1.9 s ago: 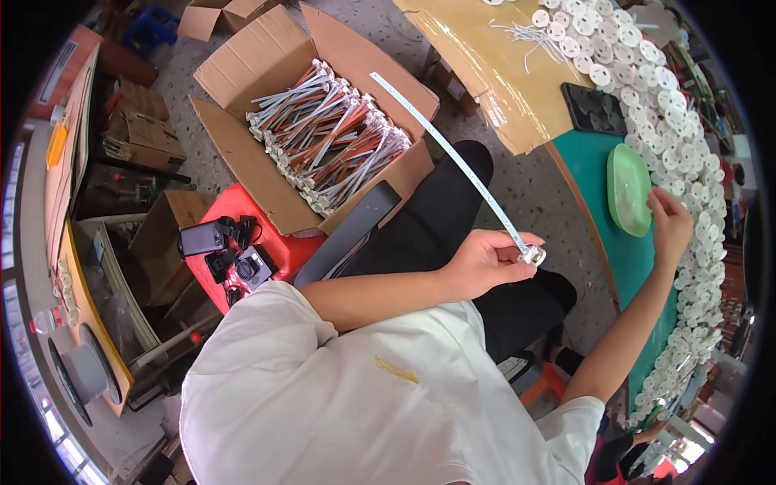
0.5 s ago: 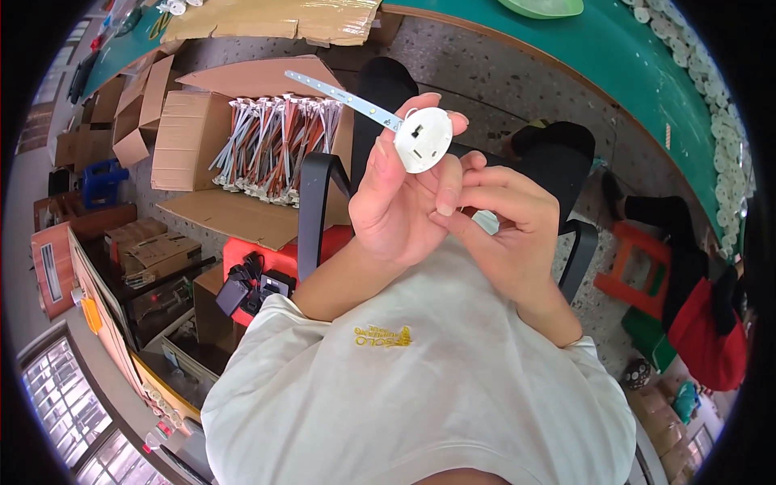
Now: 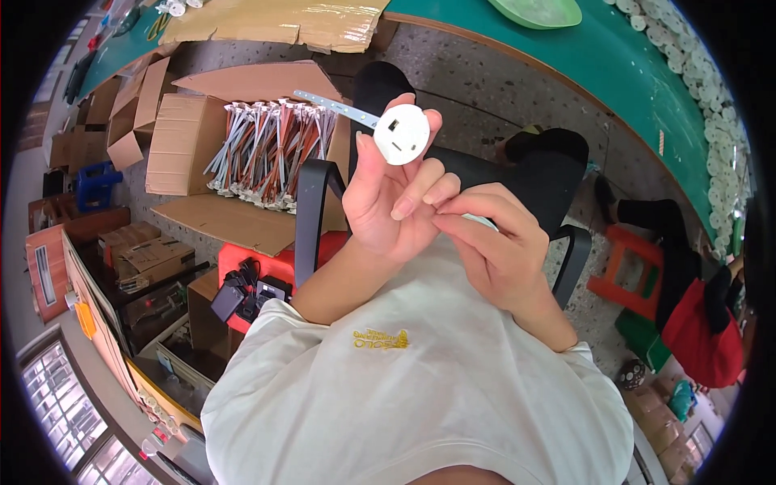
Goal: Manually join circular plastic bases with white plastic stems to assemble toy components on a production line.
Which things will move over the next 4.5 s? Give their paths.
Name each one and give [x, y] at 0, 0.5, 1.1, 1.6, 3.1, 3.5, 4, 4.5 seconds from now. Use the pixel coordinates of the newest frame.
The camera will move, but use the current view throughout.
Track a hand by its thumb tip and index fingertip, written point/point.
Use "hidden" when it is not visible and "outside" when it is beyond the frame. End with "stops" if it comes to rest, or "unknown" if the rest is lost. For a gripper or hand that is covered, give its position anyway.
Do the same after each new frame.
LED strip with round white base: [399, 133] [434, 158] [459, 171] [467, 161] [431, 121] [358, 77] [412, 82] [508, 138]
left hand: [346, 133]/[399, 91] [409, 178]/[427, 111] [442, 223]/[462, 148] [459, 184]/[465, 127] [396, 130]/[448, 97] [331, 89]/[354, 57] [399, 95]/[415, 59] [505, 163]/[512, 109]
right hand: [446, 230]/[443, 221] [470, 190]/[475, 182] [491, 196]/[496, 196] [504, 194]/[514, 189] [438, 203]/[443, 186] [468, 87]/[474, 83] [462, 86]/[476, 69] [553, 186]/[565, 180]

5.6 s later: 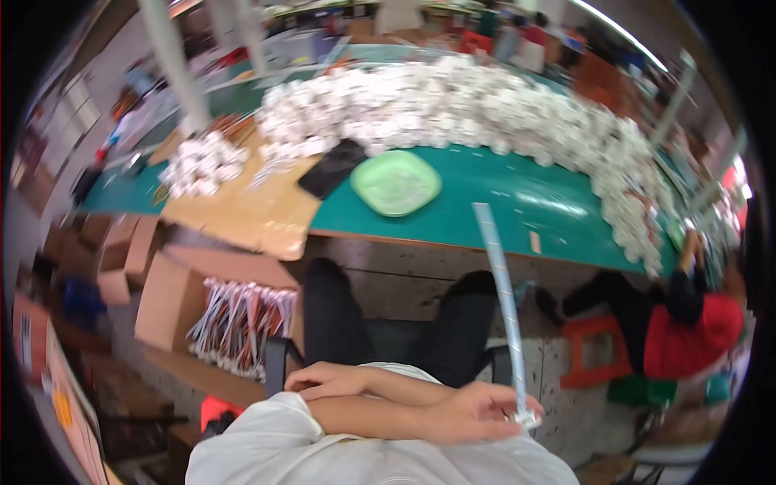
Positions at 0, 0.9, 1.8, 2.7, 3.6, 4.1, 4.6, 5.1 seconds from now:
LED strip with round white base: [525, 416] [183, 134] hidden hidden hidden hidden hidden hidden
orange-backed LED strip with round white base: hidden hidden [323, 69] [406, 416] [557, 366] [484, 412] [431, 406] [415, 406]
left hand: [511, 433]/[538, 411] [186, 126]/[181, 128] [267, 246]/[261, 236] [430, 408]/[434, 389] [382, 390]/[389, 372] [406, 408]/[428, 388] [420, 411]/[442, 387] [406, 417]/[430, 383]
right hand: [299, 402]/[295, 399] [426, 241]/[428, 235] [329, 80]/[317, 64] [410, 431]/[417, 398] [543, 370]/[575, 356] [475, 415]/[495, 410] [431, 418]/[435, 405] [434, 402]/[431, 406]

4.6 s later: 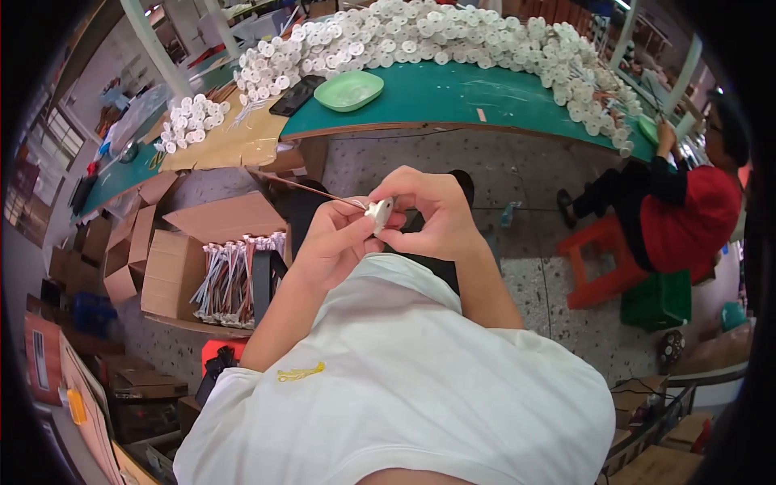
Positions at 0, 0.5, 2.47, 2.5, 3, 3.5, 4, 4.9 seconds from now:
orange-backed LED strip with round white base: [378, 215] [366, 226] [299, 186] [299, 186] [316, 174] [318, 180] [280, 163] [311, 165]
small clear plastic tab: hidden hidden hidden hidden hidden [366, 86] [308, 171] [320, 219]
left hand: [368, 220]/[389, 203] [357, 236]/[382, 211] [306, 194]/[300, 180] [306, 193]/[300, 179] [324, 182]/[313, 168] [329, 188]/[316, 174] [279, 170]/[277, 157] [300, 172]/[305, 157]
right hand: [382, 231]/[375, 199] [387, 225]/[377, 211] [365, 90]/[361, 88] [364, 88]/[362, 87] [359, 78]/[362, 81] [365, 81]/[367, 82] [322, 171]/[314, 163] [329, 223]/[326, 212]

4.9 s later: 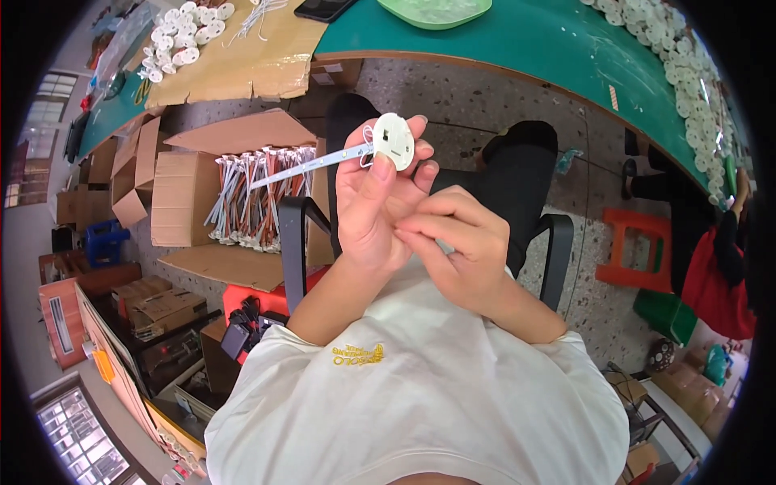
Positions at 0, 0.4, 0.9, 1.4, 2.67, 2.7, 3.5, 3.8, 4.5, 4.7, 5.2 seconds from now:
orange-backed LED strip with round white base: [390, 142] [410, 165] [429, 171] [411, 183] [164, 18] [157, 24] hidden hidden hidden hidden hidden
LED strip with round white base: hidden hidden hidden hidden hidden hidden hidden [460, 75] [428, 218] [414, 208] [335, 133]
small clear plastic tab: [395, 229] [451, 191] [443, 187] hidden hidden hidden hidden hidden hidden hidden hidden
left hand: [371, 160]/[377, 119] [399, 196]/[401, 139] [421, 211]/[416, 148] [412, 215]/[397, 166] [154, 29]/[155, 25] [152, 32]/[153, 27] [358, 79]/[368, 83] [437, 75]/[464, 53] [414, 231]/[447, 176] [408, 227]/[431, 169] [330, 147]/[337, 109]
right hand: [407, 233]/[408, 224] [458, 199]/[466, 193] [452, 187]/[460, 184] [436, 203]/[444, 193] outside outside unknown

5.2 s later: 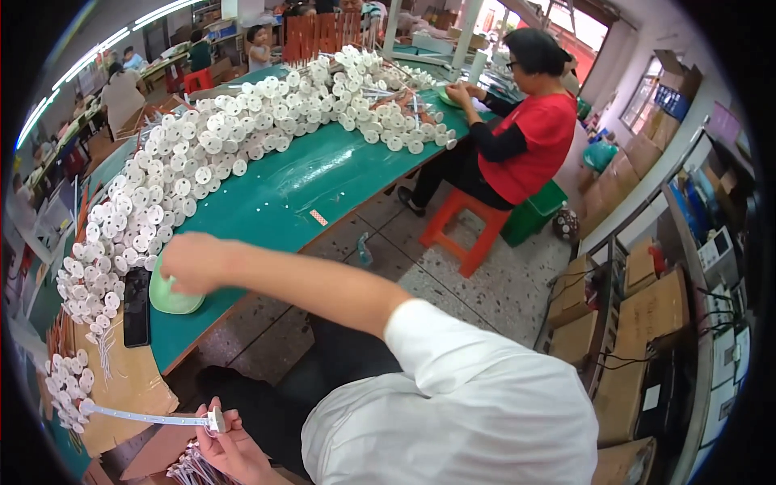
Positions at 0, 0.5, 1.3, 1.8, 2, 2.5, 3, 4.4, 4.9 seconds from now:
LED strip with round white base: [213, 421] [217, 420] [256, 412] [262, 414] [267, 410] [267, 408] [266, 407] [308, 348] [291, 345]
left hand: [219, 430]/[201, 406] [218, 429]/[203, 408] [269, 421]/[244, 402] [274, 420]/[253, 403] [278, 419]/[258, 400] [279, 415]/[259, 399] [277, 414]/[260, 399] [312, 356]/[298, 334] [292, 354]/[287, 332]
right hand: [180, 289]/[179, 280] [184, 280]/[176, 277] [176, 272]/[171, 266] [175, 273]/[172, 270] [175, 271]/[175, 271] [181, 271]/[183, 270] [184, 277]/[183, 273] [326, 392]/[311, 385] [314, 382]/[307, 375]

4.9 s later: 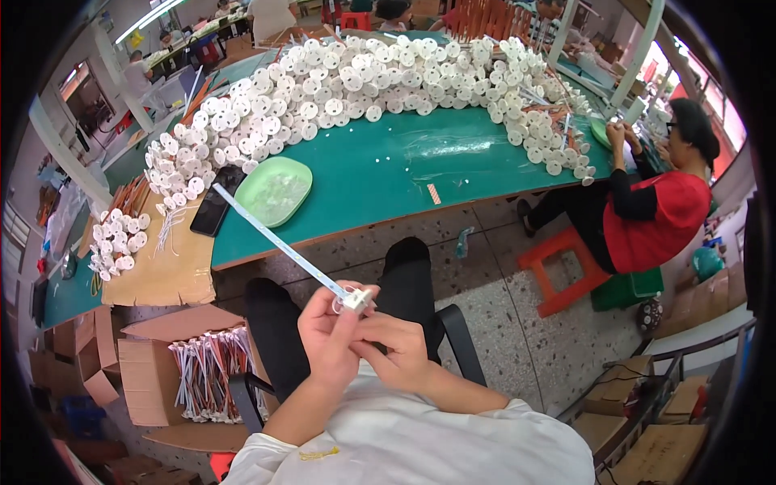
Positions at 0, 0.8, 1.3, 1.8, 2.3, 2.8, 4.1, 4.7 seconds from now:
LED strip with round white base: [355, 301] [322, 332] [309, 333] [308, 337] [272, 314] [94, 216] hidden hidden
LED strip with round white base: hidden hidden hidden hidden hidden hidden [210, 209] [180, 133]
left hand: [352, 311]/[358, 287] [332, 351]/[308, 323] [311, 359]/[295, 327] [313, 355]/[293, 333] [281, 328]/[254, 290] [92, 213]/[86, 210] [170, 239]/[177, 249] [185, 223]/[185, 251]
right hand: [356, 344]/[353, 335] [351, 337]/[345, 333] [331, 341]/[328, 337] [328, 344]/[324, 338] [311, 317]/[305, 309] [363, 234]/[360, 229] [205, 231]/[207, 227] [177, 140]/[179, 130]

